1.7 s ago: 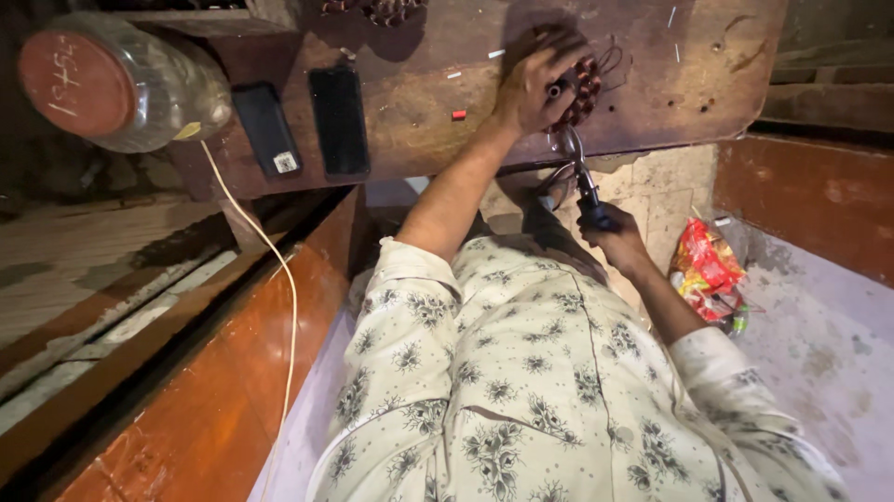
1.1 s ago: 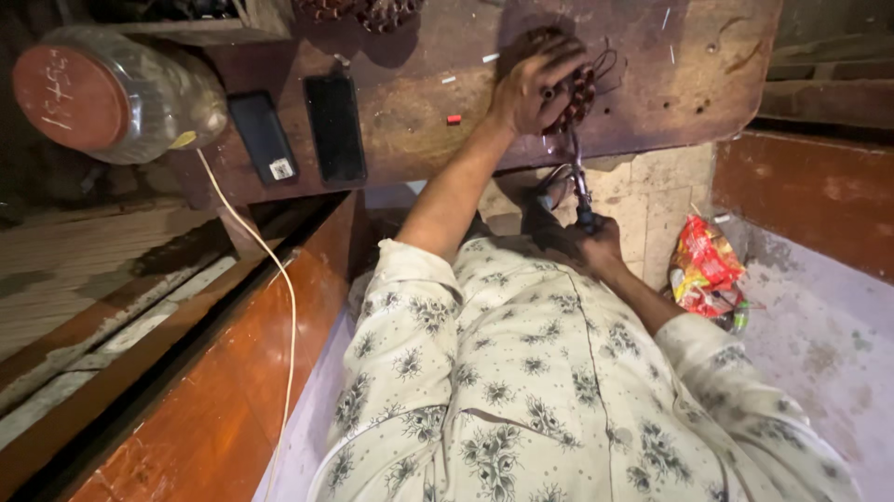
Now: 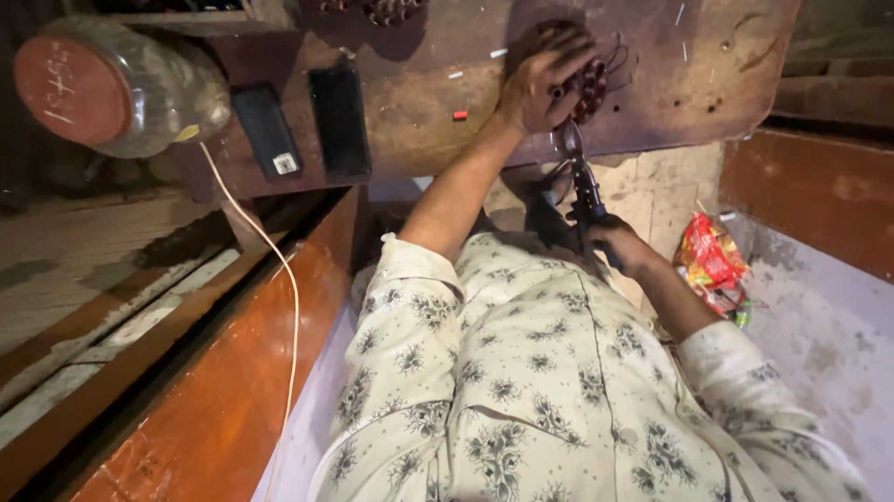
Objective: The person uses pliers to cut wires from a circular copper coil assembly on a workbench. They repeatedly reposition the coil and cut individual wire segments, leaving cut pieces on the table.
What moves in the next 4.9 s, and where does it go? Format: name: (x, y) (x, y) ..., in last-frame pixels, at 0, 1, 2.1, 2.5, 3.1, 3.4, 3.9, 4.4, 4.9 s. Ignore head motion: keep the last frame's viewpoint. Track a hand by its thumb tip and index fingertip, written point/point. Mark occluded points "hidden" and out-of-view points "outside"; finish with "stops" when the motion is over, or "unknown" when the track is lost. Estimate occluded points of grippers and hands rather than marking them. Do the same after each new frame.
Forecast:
left hand: (572, 92)/(594, 49) (574, 80)/(587, 38) (575, 75)/(587, 32) (576, 88)/(591, 43) (574, 99)/(592, 54) (577, 97)/(595, 54) (574, 86)/(582, 43) stops
right hand: (587, 237)/(574, 223) (591, 237)/(577, 229) (589, 243)/(574, 235) (585, 235)/(574, 223) (589, 235)/(576, 228) (575, 230)/(581, 233) (588, 246)/(576, 234) (591, 246)/(579, 243) (584, 231)/(568, 216)

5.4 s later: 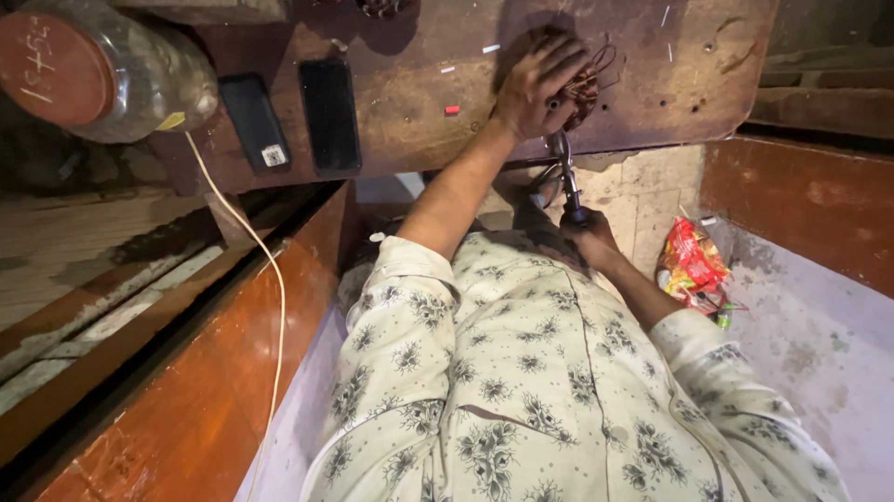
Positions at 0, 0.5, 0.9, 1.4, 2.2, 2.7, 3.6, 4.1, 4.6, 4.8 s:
left hand: (567, 94)/(583, 49) (570, 87)/(578, 45) (567, 87)/(578, 43) (570, 93)/(581, 47) (567, 78)/(573, 32) (566, 82)/(581, 40) (568, 84)/(579, 35) (566, 77)/(579, 37) (570, 79)/(584, 41) (562, 91)/(580, 55)
right hand: (562, 229)/(566, 231) (586, 244)/(569, 230) (580, 243)/(566, 237) (580, 235)/(563, 220) (582, 243)/(568, 231) (580, 232)/(564, 219) (563, 226)/(566, 223) (583, 241)/(564, 234) (576, 234)/(564, 222) (574, 235)/(562, 230)

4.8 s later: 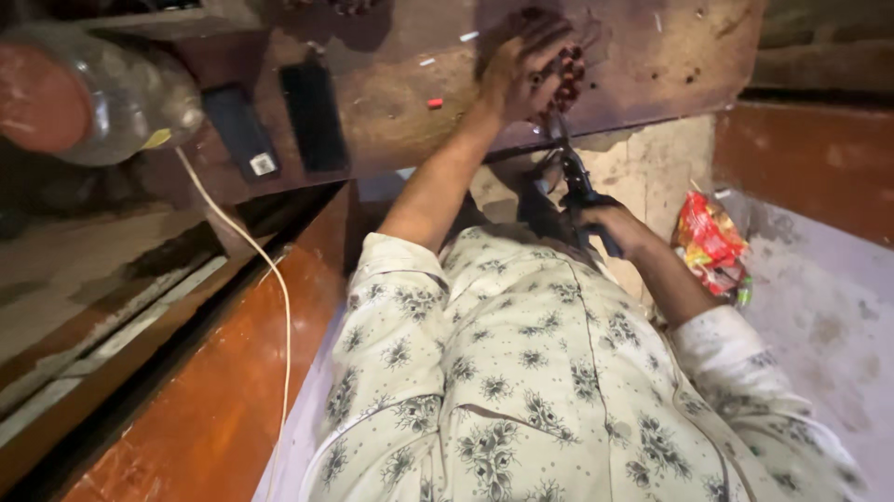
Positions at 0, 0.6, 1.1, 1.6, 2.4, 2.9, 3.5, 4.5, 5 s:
dark-handled cutting pliers: (576, 174) (574, 181) (574, 180) (571, 169) (624, 214) (581, 179) (582, 169) (576, 183) (581, 173)
left hand: (555, 78)/(570, 40) (551, 75)/(571, 33) (553, 75)/(571, 34) (549, 76)/(568, 34) (559, 62)/(554, 14) (554, 63)/(567, 24) (556, 69)/(572, 28) stops
right hand: (578, 223)/(566, 219) (572, 227)/(566, 223) (577, 230)/(568, 231) (566, 214)/(573, 215) (613, 276)/(601, 267) (592, 240)/(578, 229) (590, 225)/(579, 206) (582, 238)/(573, 229) (587, 225)/(577, 216)

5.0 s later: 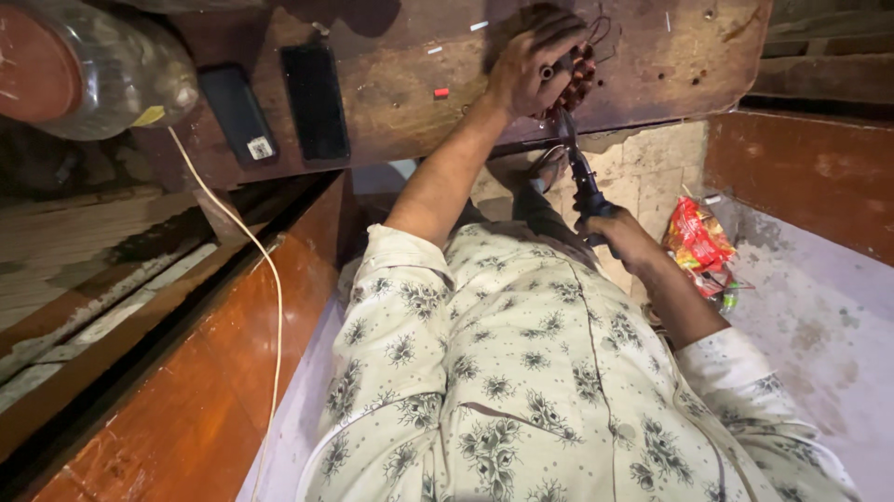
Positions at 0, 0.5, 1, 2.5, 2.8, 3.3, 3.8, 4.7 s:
left hand: (561, 68)/(581, 28) (559, 65)/(579, 25) (561, 71)/(579, 28) (574, 87)/(590, 43) (573, 92)/(590, 49) (573, 87)/(592, 34) (563, 88)/(587, 33) (560, 89)/(580, 41)
right hand: (586, 224)/(575, 215) (583, 218)/(573, 205) (571, 224)/(569, 209) (569, 213)/(574, 213) (581, 220)/(576, 221) (571, 207)/(579, 204) (583, 225)/(570, 217) (567, 217)/(571, 210)

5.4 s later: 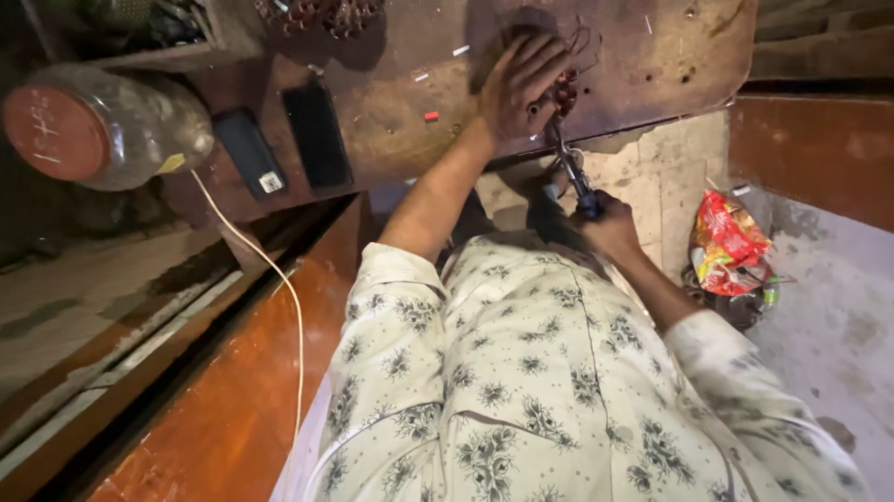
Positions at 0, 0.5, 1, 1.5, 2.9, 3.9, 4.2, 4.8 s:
right hand: (575, 214)/(581, 205) (571, 205)/(578, 202) (583, 222)/(574, 223) (576, 217)/(566, 205) (572, 205)/(576, 205) (576, 211)/(570, 203) (575, 212)/(571, 210) (576, 207)/(580, 208)

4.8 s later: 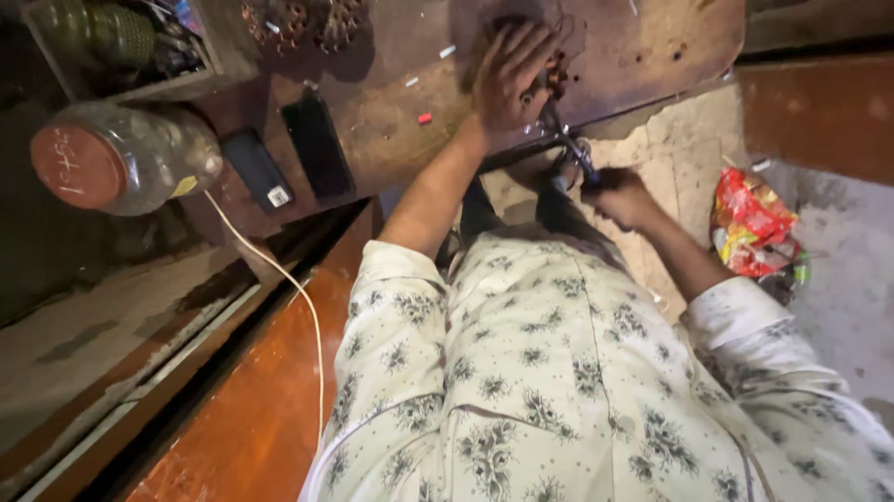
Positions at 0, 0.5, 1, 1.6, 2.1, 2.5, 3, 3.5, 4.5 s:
circular copper coil stator: (532, 82) (533, 73) (535, 65) (533, 78) (534, 74) (535, 59) (530, 79) stops
dark-handled cutting pliers: (576, 152) (571, 144) (568, 153) (570, 152) (565, 152) (575, 132) (577, 163) (572, 155) (571, 148)
left hand: (544, 85)/(554, 34) (543, 90)/(554, 37) (543, 62)/(541, 7) (546, 80)/(558, 26) (540, 81)/(550, 30) (545, 77)/(553, 23) (539, 76)/(537, 18) (545, 91)/(560, 40) (547, 82)/(557, 38)
right hand: (585, 195)/(590, 196) (583, 204)/(584, 202) (571, 198)/(573, 187) (582, 198)/(576, 190) (564, 194)/(575, 196) (582, 194)/(581, 196) (581, 203)/(582, 191) (584, 197)/(576, 191) (579, 187)/(589, 191)

